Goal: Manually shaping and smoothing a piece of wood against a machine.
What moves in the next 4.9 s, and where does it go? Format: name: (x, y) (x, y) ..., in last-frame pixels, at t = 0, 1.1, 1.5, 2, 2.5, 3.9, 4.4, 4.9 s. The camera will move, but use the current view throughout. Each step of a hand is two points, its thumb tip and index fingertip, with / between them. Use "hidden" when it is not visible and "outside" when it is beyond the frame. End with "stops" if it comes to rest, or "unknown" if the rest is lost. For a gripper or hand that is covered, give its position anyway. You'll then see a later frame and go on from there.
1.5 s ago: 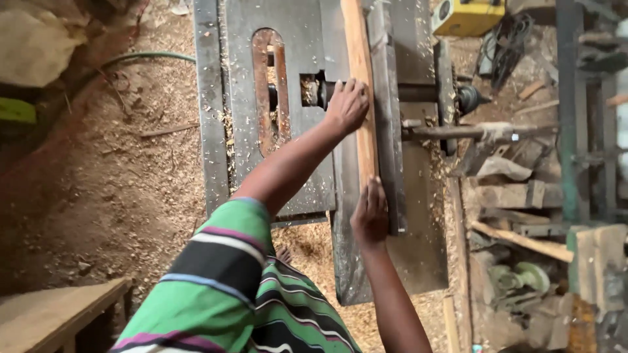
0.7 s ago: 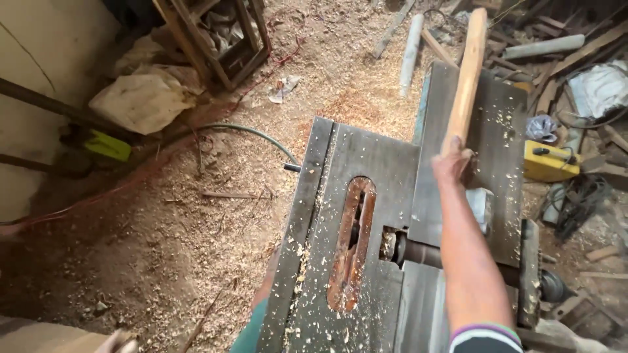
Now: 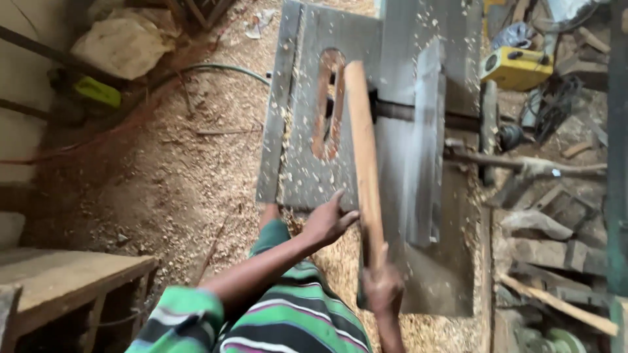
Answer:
long light wooden stick: (367, 172) (385, 157) (397, 60) (365, 171) (379, 196) (373, 229) (383, 197) (386, 111)
left hand: (355, 216)/(340, 191) (391, 200)/(378, 162) (282, 204)/(271, 182) (365, 221)/(353, 182) (376, 240)/(376, 197) (377, 243)/(379, 207) (386, 217)/(384, 189) (387, 101)/(384, 96)
right hand: (359, 273)/(380, 247) (358, 268)/(381, 242) (379, 127)/(399, 98) (361, 287)/(373, 268) (356, 309)/(377, 280) unknown

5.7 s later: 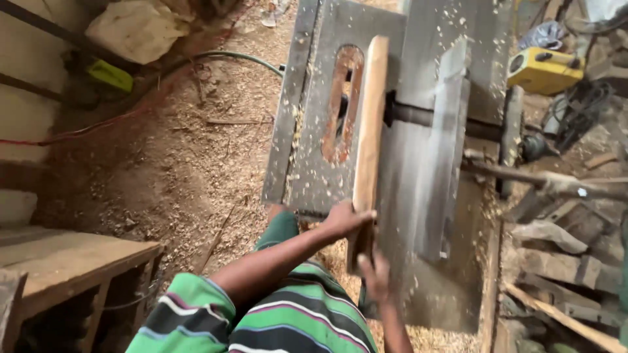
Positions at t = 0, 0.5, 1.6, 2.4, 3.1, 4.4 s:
long light wooden stick: (368, 149) (394, 243) (417, 93) (365, 198) (384, 234) (375, 159)
left hand: (372, 213)/(364, 212) (392, 261)/(384, 250) (429, 63)/(431, 51) (382, 294)/(367, 300) (383, 302)/(371, 307) (365, 252)/(366, 209)
right hand: (363, 254)/(365, 240) outside/(388, 337) (384, 176)/(407, 146) (359, 326)/(389, 306) outside/(373, 347) (364, 285)/(383, 265)

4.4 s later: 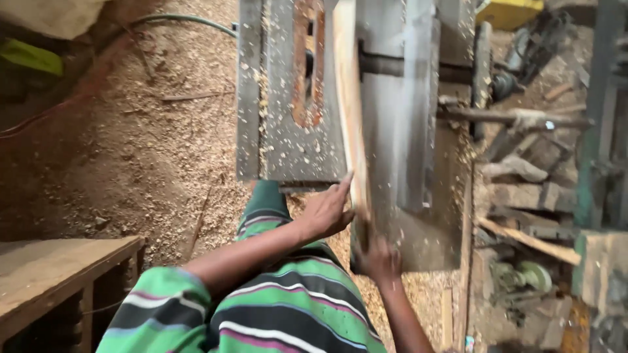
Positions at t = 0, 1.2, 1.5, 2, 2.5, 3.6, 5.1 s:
long light wooden stick: (350, 118) (361, 19) (355, 168) (376, 155) (378, 53) (370, 150) (367, 199)
left hand: (352, 213)/(348, 170) (254, 247)/(248, 242) (264, 251)/(253, 256) (253, 248)/(242, 254) (216, 218)/(223, 229) (377, 191)/(368, 176) (369, 212)/(366, 193)
right hand: (354, 244)/(371, 222) (348, 139)/(360, 118) (358, 243)/(371, 216) (367, 266)/(385, 236) (363, 159)/(383, 122) (363, 265)/(383, 237) (361, 308)/(375, 285)

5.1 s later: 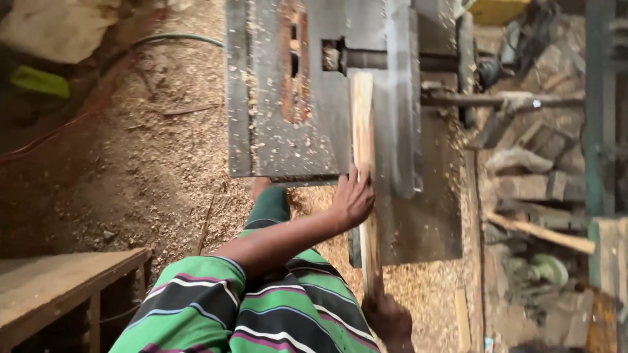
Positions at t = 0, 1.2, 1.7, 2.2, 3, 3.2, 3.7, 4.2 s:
long light wooden stick: (366, 186) (361, 14) (334, 84) (367, 200) (359, 98) (344, 56) (368, 186) (366, 117)
left hand: (368, 197)/(364, 179) outside (351, 173)/(338, 176) (372, 218)/(364, 198) (361, 91)/(358, 79) (350, 44)/(345, 32) (371, 202)/(370, 169) (374, 111)/(367, 105)
right hand: (368, 296)/(381, 272) (353, 93)/(365, 52) (344, 195)/(362, 166) (362, 311)/(376, 288) (349, 206)/(368, 169) (336, 168)/(354, 125) (364, 271)/(369, 246) (356, 232)/(374, 188)

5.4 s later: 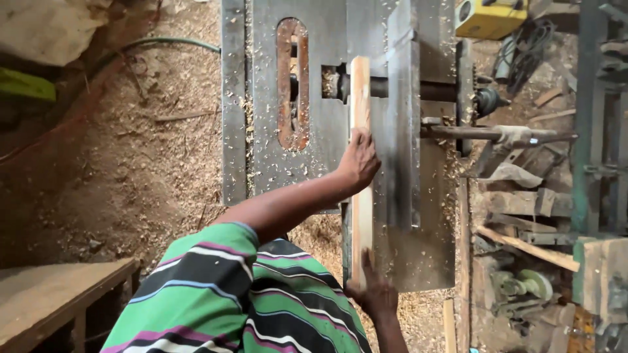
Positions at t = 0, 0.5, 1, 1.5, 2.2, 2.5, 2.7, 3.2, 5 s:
long light wooden stick: (361, 172) (374, 127) (384, 106) (382, 19) outside (330, 95) (328, 161) (358, 227) (339, 70)
left hand: (369, 164)/(361, 156) (375, 143)/(375, 120) (386, 93)/(384, 80) unknown
right hand: (351, 284)/(368, 247) (365, 225)/(368, 207) (375, 166)/(380, 150) (377, 53)/(381, 34) outside (345, 148)/(328, 142) (338, 235)/(343, 219) (349, 338)/(366, 311) (333, 161)/(349, 128)

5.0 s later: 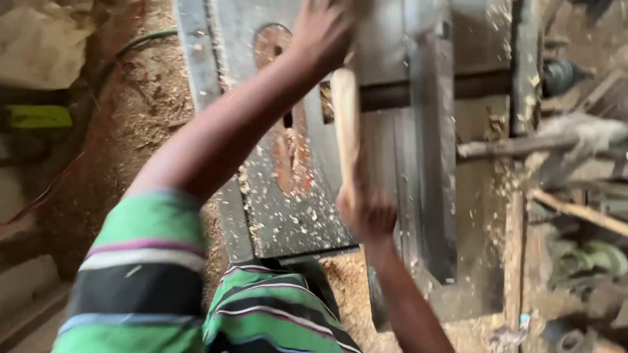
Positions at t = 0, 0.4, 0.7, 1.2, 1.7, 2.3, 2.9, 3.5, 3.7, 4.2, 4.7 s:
long light wooden stick: (343, 78) (344, 242) (377, 251) (377, 198) (373, 137) outside (356, 200) (387, 245) (385, 221) (370, 134) (370, 36)
right hand: (349, 192)/(363, 158) outside outside (376, 316)/(394, 294) (368, 258)/(386, 232) (353, 125)/(371, 111) (374, 327)/(400, 296) (379, 348)/(399, 334) (375, 329)/(399, 312) (365, 259)/(388, 235) (359, 158)/(383, 122)

